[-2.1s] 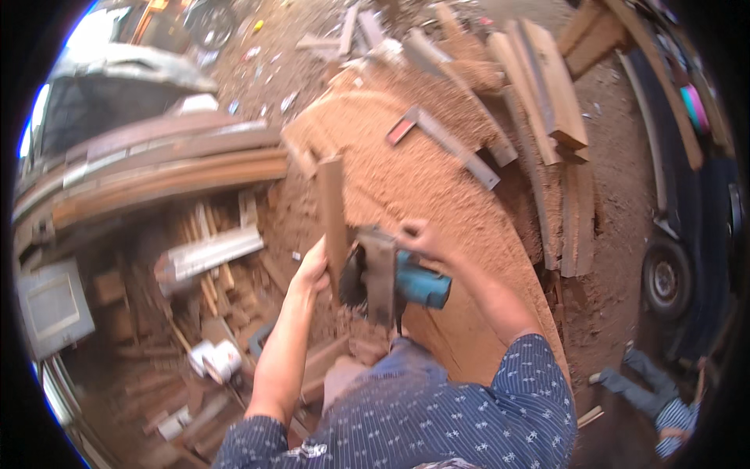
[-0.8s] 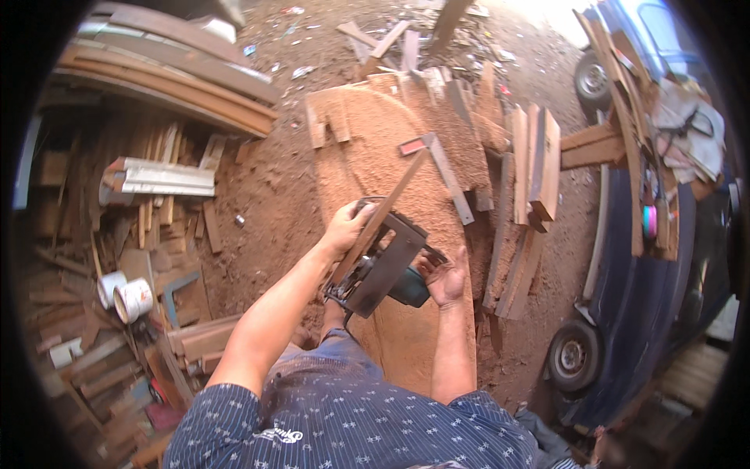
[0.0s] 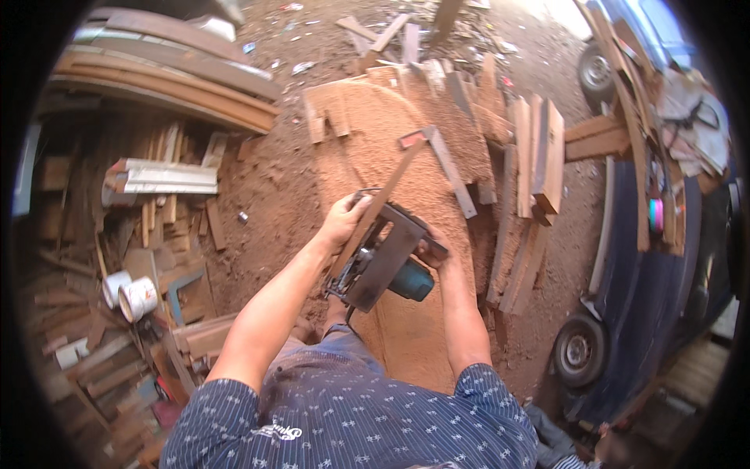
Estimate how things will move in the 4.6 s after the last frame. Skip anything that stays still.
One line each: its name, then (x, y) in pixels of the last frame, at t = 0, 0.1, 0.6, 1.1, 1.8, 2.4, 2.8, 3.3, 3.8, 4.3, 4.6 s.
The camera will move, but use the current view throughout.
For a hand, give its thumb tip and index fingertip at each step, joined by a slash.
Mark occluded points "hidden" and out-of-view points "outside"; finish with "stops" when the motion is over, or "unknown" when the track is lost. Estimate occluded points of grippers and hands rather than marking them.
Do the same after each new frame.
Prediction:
teal circular saw with wooden guide fence: (389, 258) (387, 259) (380, 257) (353, 264) (366, 258) (368, 256) (364, 255) (353, 259) (320, 271) (262, 377) (274, 412)
left hand: (370, 198)/(376, 198) (372, 198)/(379, 198) (370, 200)/(378, 199) (320, 200)/(335, 212) (317, 194)/(329, 203) (318, 193)/(330, 202) (318, 196)/(328, 202) (310, 189)/(318, 194) (332, 274)/(350, 279) (248, 311)/(299, 340) (236, 288)/(256, 295)
right hand: (423, 221)/(407, 222) (429, 225)/(412, 225) (423, 224)/(408, 230) (378, 247)/(371, 235) (376, 244)/(362, 240) (374, 240)/(361, 253) (369, 240)/(361, 258) (372, 227)/(357, 241) (322, 240)/(319, 252) (304, 374)/(307, 349) (316, 386)/(306, 368)

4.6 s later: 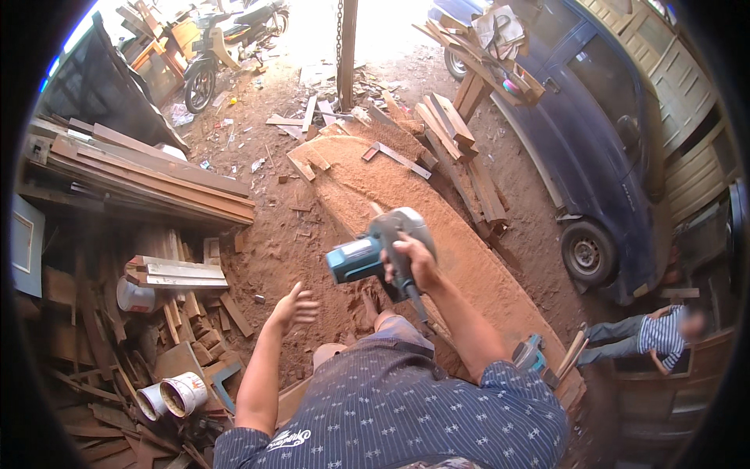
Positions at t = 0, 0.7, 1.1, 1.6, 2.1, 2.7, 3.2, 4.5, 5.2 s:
teal circular saw with wooden guide fence: (384, 249) (512, 320) (511, 327) (508, 319) stops
metal try square with red handle: (395, 156) (395, 156) (395, 156) (390, 161) (392, 165) (355, 205) (411, 216) (355, 258) (337, 191)
left hand: (297, 283)/(312, 296) (325, 260)/(319, 269) (370, 175)/(361, 176) (371, 167)/(363, 168) (381, 205)/(380, 212) (281, 306)/(283, 318) (316, 367)/(318, 377) (328, 312)/(330, 316) (300, 284)/(301, 290)
right hand: (399, 240)/(386, 244) (479, 323)/(482, 324) (469, 334)/(478, 333) (394, 206)/(401, 210) (398, 184)/(399, 181) (379, 221)/(379, 220) (408, 248)/(410, 246) (370, 270)/(372, 272) (359, 207)/(359, 209)

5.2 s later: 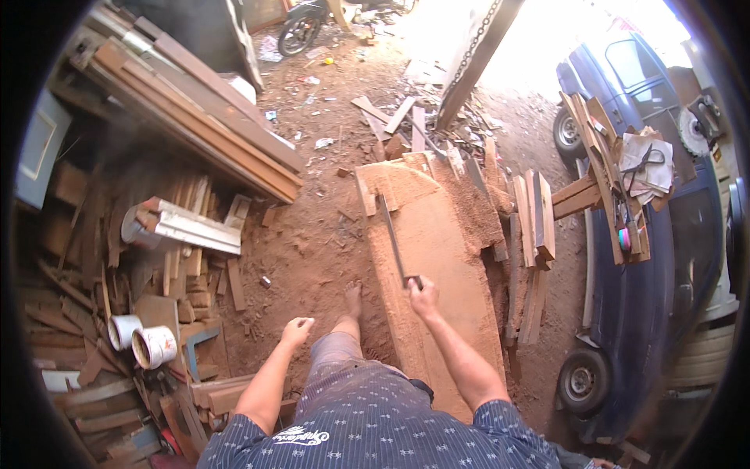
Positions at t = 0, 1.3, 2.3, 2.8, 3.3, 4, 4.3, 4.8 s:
metal try square with red handle: (395, 252) (419, 183) stops
dark-faced wooden beam: (487, 208) (501, 206) (468, 304) (460, 312) (417, 330) (413, 312) (421, 298) (416, 265)
left hand: (311, 319)/(310, 321) (304, 293)/(301, 297) (431, 321)/(430, 310) (442, 314)/(446, 312) (416, 340)/(413, 341) (398, 298)/(426, 310) (398, 303)/(401, 300) (416, 295)/(405, 252)
right hand: (409, 280)/(408, 280) (513, 229)/(517, 231) (477, 311)/(446, 303) (472, 314)/(448, 315) (420, 361)/(436, 340) (405, 354)/(430, 316) (413, 338)/(437, 303) (411, 304)/(423, 285)

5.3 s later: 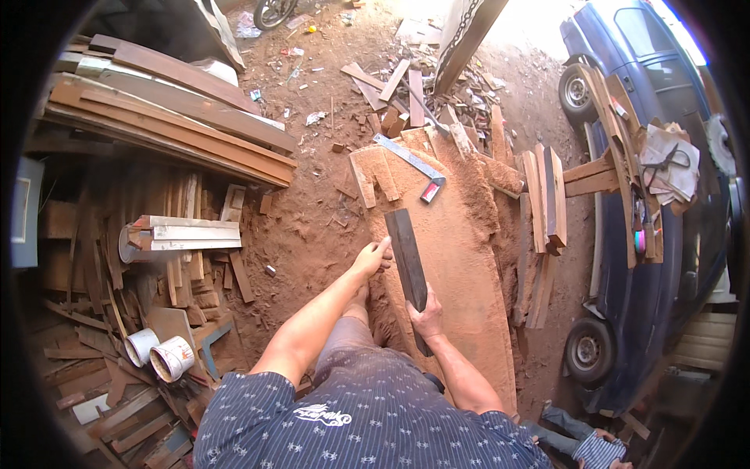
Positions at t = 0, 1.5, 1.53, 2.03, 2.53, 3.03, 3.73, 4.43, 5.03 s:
teal circular saw with wooden guide fence: hidden (490, 437) (490, 439) (531, 457) outside (526, 452) (498, 421) (522, 431) (523, 424)
dark-faced wooden beam: (409, 267) (409, 267) (409, 267) (409, 267) (409, 267) (409, 267) (409, 267) (409, 267) (411, 288)
left hand: (390, 240)/(386, 249) (365, 299)/(356, 292) (370, 299)/(361, 293) (460, 367)/(454, 361) (455, 362)/(441, 352) (440, 357)/(427, 348) (413, 330)/(403, 325) (396, 307)/(410, 287) (405, 297)/(425, 291)
right hand: (410, 303)/(429, 282) (451, 406)/(453, 405) (452, 407)/(454, 406) (509, 431)/(504, 431) (467, 426)/(471, 414) (448, 417)/(452, 408) (428, 388)/(433, 380) (432, 388)/(438, 381) (462, 416)/(467, 411)

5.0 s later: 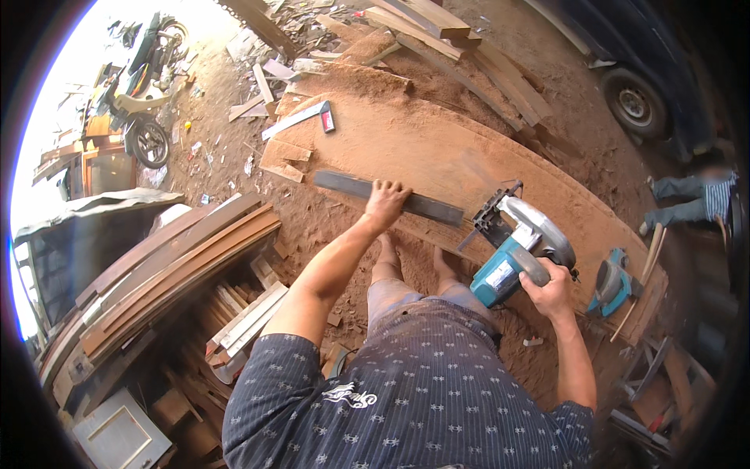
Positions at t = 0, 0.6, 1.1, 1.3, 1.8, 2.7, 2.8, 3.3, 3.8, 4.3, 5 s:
teal circular saw with wooden guide fence: (518, 249) (484, 248) (462, 242) (453, 239) (470, 242) (483, 273) (475, 274) (454, 262) (441, 252) (425, 243) (389, 225)
dark-faced wooden beam: (388, 198) (362, 189) (362, 189) (362, 189) (362, 189) (367, 190) (368, 191) (354, 185) stops
left hand: (396, 209)/(406, 188) (406, 225)/(393, 207) (425, 229)/(414, 218) (419, 229)/(415, 219) (381, 219)/(380, 191) (376, 204)/(388, 188) (387, 212)/(394, 193) (423, 240)/(415, 240) (407, 233)/(405, 228) (392, 226)/(393, 223) (361, 211)/(364, 210)
right hand: (524, 275)/(528, 264) (485, 278)/(489, 265) (469, 273)/(470, 259) (460, 272)/(461, 258) (478, 273)/(482, 260) (485, 302)/(494, 295) (476, 304)/(487, 295) (458, 292)/(463, 279) (446, 284)/(449, 270) (426, 272)/(433, 261) (387, 252)/(394, 242)

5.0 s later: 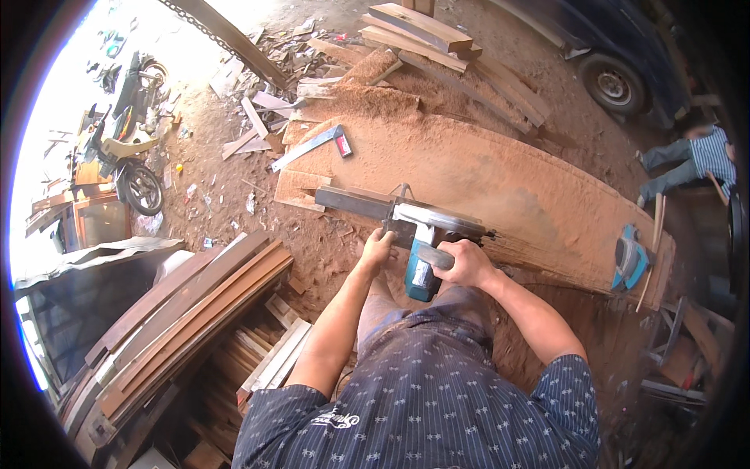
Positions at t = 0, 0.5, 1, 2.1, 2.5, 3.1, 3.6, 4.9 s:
teal circular saw with wooden guide fence: (428, 243) (395, 237) (359, 228) (306, 213) (296, 213) (558, 269) (578, 293) (544, 272)
dark-faced wooden beam: (369, 206) (369, 206) (369, 206) (369, 206) (369, 206) (380, 215) (357, 199) (400, 230)
left hand: (393, 234)/(393, 232) (366, 224)/(363, 224) (330, 216)/(329, 215) (284, 203)/(288, 208) (274, 204)/(277, 205) (454, 240)/(457, 217) (405, 218)/(416, 182) (331, 209)/(339, 191)
right hand: (437, 268)/(441, 258) (398, 260)/(402, 247) (353, 249)/(359, 236) (289, 232)/(300, 220) (289, 234)/(296, 221) (561, 292)/(565, 287) (581, 309)/(580, 306) (561, 290)/(560, 289)

